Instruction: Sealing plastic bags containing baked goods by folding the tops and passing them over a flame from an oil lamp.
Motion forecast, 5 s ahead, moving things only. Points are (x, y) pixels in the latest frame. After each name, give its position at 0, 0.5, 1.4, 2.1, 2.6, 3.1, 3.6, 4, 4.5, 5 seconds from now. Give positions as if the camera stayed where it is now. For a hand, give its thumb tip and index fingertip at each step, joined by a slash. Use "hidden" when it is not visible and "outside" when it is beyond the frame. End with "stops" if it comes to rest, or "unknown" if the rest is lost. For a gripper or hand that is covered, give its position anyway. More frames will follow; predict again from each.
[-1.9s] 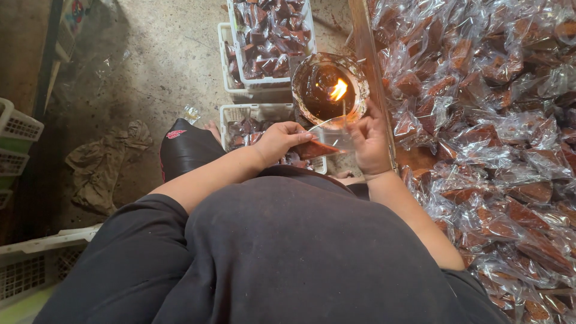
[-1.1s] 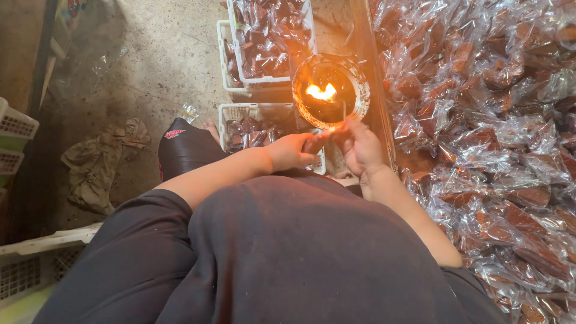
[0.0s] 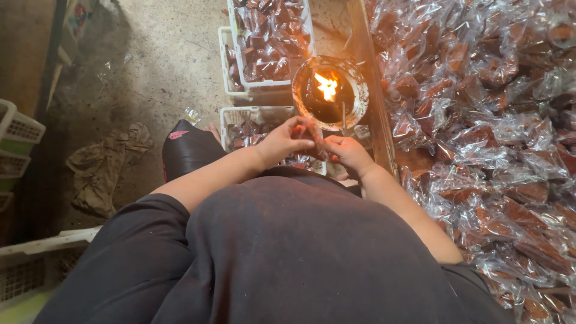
brown cake wedge in clear bag: (314, 140) (288, 131) hidden hidden hidden hidden hidden hidden hidden hidden
brown cake wedge in clear bag: (409, 131) (406, 125) (327, 143) (327, 145) (328, 128) (334, 143) (309, 143) hidden hidden hidden
brown cake wedge in clear bag: hidden hidden hidden hidden hidden hidden hidden (419, 119) (316, 137) (317, 132)
left hand: (315, 144)/(313, 124) (299, 133)/(278, 122) (317, 140)/(310, 131) (329, 162)/(328, 130) (332, 129)/(328, 138) (330, 148)/(325, 133) (318, 139)/(310, 133) (307, 140)/(298, 130) (319, 133)/(316, 123) (321, 137)/(321, 117)
right hand: (320, 141)/(321, 149) (391, 130)/(410, 121) (338, 140)/(352, 116) (329, 139)/(331, 145) (361, 118)/(358, 113) (346, 128)/(344, 128) (363, 126)/(364, 129) (406, 133)/(407, 127) (353, 130)/(356, 128) (334, 144)/(336, 138)

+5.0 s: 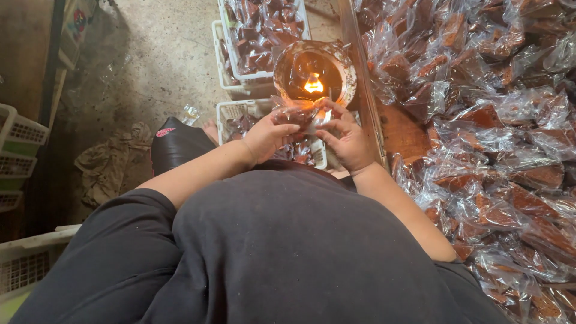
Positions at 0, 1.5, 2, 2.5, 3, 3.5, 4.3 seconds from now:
brown cake wedge in clear bag: (298, 121) (307, 133) (309, 132) (311, 130) (314, 117) (306, 134) hidden
left hand: (302, 127)/(302, 106) (305, 130)/(303, 124) (304, 125)/(300, 126) (312, 148)/(306, 140) (317, 133)/(315, 140) (306, 134)/(302, 120) (307, 153)/(307, 105)
right hand: (316, 132)/(317, 127) (322, 124)/(322, 108) (317, 133)/(327, 104) (352, 108)/(346, 115) (332, 113)/(324, 110) (321, 128)/(319, 131) (344, 118)/(351, 104)

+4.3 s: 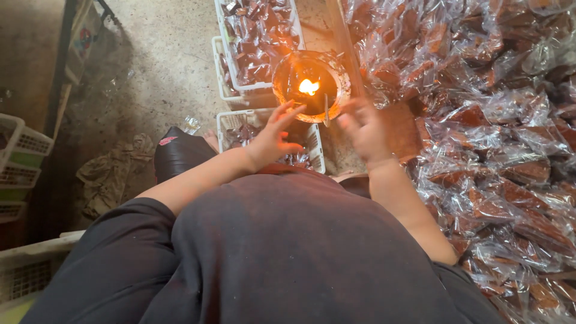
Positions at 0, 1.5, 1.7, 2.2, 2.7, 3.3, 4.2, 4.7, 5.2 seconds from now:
brown cake wedge in clear bag: (347, 115) (303, 121) (298, 115) (310, 132) (284, 138) hidden hidden hidden hidden
brown cake wedge in clear bag: hidden hidden hidden hidden hidden (387, 115) (302, 139) (298, 132) (300, 143)
left hand: (306, 152)/(304, 106) (309, 135)/(305, 136) (305, 117)/(309, 124) (306, 143)/(305, 129) (300, 133)/(291, 131) (292, 135)/(289, 122) (297, 130)/(296, 129) (289, 122)/(288, 118) (296, 129)/(295, 127)
right hand: (339, 117)/(345, 105) (347, 107)/(345, 105) (340, 110)/(339, 104) (319, 125)/(318, 126) (343, 109)/(346, 115) (392, 107)/(390, 99) (335, 114)/(339, 98) (325, 117)/(329, 116) (317, 131)/(346, 94)

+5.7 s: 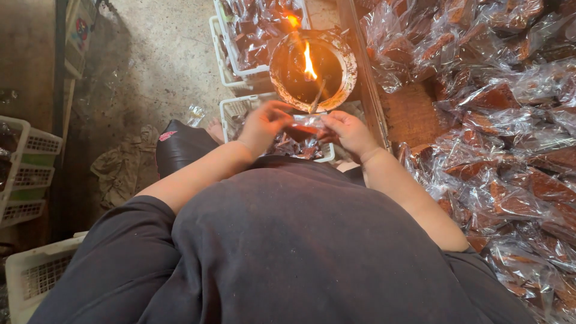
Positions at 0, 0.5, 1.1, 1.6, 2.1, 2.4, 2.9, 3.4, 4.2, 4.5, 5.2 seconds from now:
brown cake wedge in clear bag: (304, 131) (313, 130) (299, 108) (309, 118) (308, 133) (311, 128) (316, 125) (301, 106) (296, 133) hidden hidden
left hand: (293, 123)/(291, 108) (314, 146)/(314, 137) (297, 107)/(306, 122) (304, 133)/(299, 123) (305, 146)/(302, 138) (308, 143)/(309, 132) (323, 142)/(317, 139) (304, 105)/(308, 119) (305, 129)/(297, 107) (229, 121)/(213, 107) (195, 135)/(172, 124)
right hand: (321, 118)/(322, 124) (314, 128)/(312, 114) (343, 100)/(338, 97) (318, 116)/(319, 116) (308, 131)/(309, 129) (315, 117)/(319, 118) (314, 121)/(313, 118) (351, 95)/(346, 93) (320, 114)/(319, 126) (314, 121)/(314, 107) (337, 99)/(341, 111)

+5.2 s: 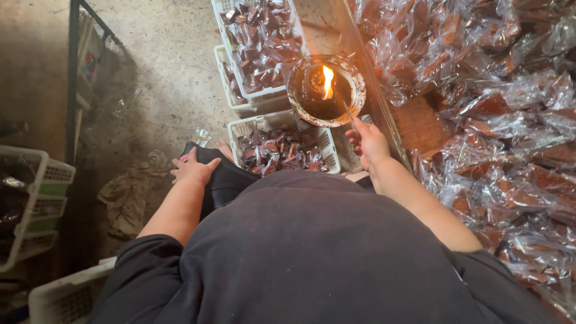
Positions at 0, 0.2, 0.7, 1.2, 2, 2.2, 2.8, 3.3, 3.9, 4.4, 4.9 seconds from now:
metal spoon: (347, 110) (346, 113) (353, 105) (353, 92) (350, 88) (352, 102) (354, 109) stops
brown cake wedge in clear bag: hidden hidden hidden hidden hidden hidden hidden hidden (477, 89) (337, 130) (336, 138)
orange-brown cake slice in clear bag: hidden hidden (448, 30) (448, 30) (448, 30) (448, 30) (459, 38) (430, 64) (405, 86) stops
left hand: (219, 158)/(194, 149) (218, 156)/(195, 148) (214, 158)/(192, 151) (214, 158)/(192, 151) (214, 158)/(192, 151) (213, 158)/(192, 151) (220, 161)/(195, 153) (222, 154)/(199, 148) (213, 157)/(193, 152) (340, 143)/(337, 119) (330, 155)/(325, 138)
right hand: (355, 117)/(358, 128) (348, 121)/(346, 132) (360, 113)/(352, 126) (354, 110)/(351, 124) (352, 106)/(349, 119) (352, 116)/(353, 127) (445, 54)/(480, 23) (427, 70)/(443, 49) (467, 88)/(477, 93) (353, 130)/(348, 126) (350, 131)/(352, 130)

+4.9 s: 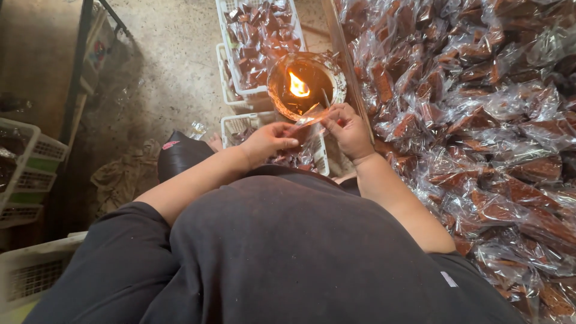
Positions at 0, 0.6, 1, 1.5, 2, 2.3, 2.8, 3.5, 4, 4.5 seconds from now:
brown cake wedge in clear bag: (307, 129) (301, 144) (300, 134) (299, 118) (311, 131) (304, 141) hidden hidden hidden hidden
brown cake wedge in clear bag: hidden hidden hidden hidden hidden hidden (402, 91) (300, 136) (294, 135) (300, 130)
left hand: (298, 144)/(298, 129) (295, 137)/(292, 135) (293, 132)/(289, 115) (306, 123)/(304, 132) (303, 138)/(301, 127) (303, 141)/(295, 126) (288, 138)/(282, 129) (297, 142)/(295, 124) (284, 125)/(280, 126) (304, 150)/(295, 142)
right hand: (320, 122)/(324, 121) (314, 123)/(311, 114) (309, 131)/(311, 134) (340, 109)/(337, 105) (327, 113)/(324, 118) (317, 123)/(320, 122) (378, 95)/(404, 86) (321, 121)/(343, 87) (311, 130)/(312, 127) (347, 103)/(345, 107)

